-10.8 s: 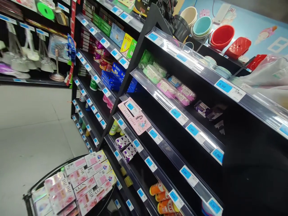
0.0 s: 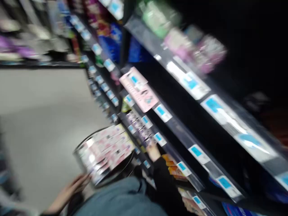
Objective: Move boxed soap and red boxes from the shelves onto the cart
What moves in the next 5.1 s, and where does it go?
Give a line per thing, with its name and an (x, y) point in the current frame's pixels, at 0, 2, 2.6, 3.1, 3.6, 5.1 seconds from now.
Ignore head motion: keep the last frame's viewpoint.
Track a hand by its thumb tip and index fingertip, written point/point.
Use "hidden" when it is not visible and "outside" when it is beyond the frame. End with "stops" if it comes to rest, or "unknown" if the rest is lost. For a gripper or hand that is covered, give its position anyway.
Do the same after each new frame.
purple and white LUX soap box: hidden hidden (105, 202) (111, 193) hidden (98, 176)

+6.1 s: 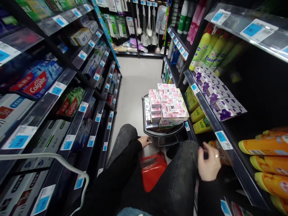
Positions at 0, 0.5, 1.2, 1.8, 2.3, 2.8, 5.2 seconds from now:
purple and white LUX soap box: (148, 117) (148, 117) (151, 126) (192, 114) (186, 110) stops
right hand: (201, 148)/(203, 143) (179, 134)/(177, 131) (169, 139)/(166, 138) (195, 116)/(195, 114) (189, 112)/(187, 111) (217, 114)/(224, 113) unknown

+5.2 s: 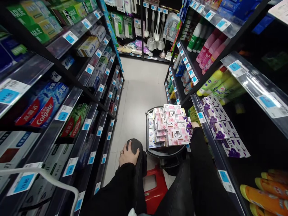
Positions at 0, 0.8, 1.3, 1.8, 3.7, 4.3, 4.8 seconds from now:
purple and white LUX soap box: (219, 131) (219, 131) (222, 128) (220, 129) (186, 113) stops

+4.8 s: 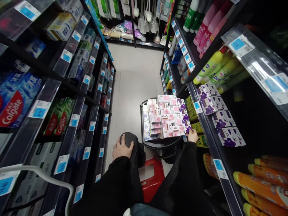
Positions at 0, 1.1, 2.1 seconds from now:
purple and white LUX soap box: (227, 137) (227, 137) (226, 145)
right hand: (191, 129)/(191, 129) (201, 134)/(200, 136) (224, 155)/(232, 145)

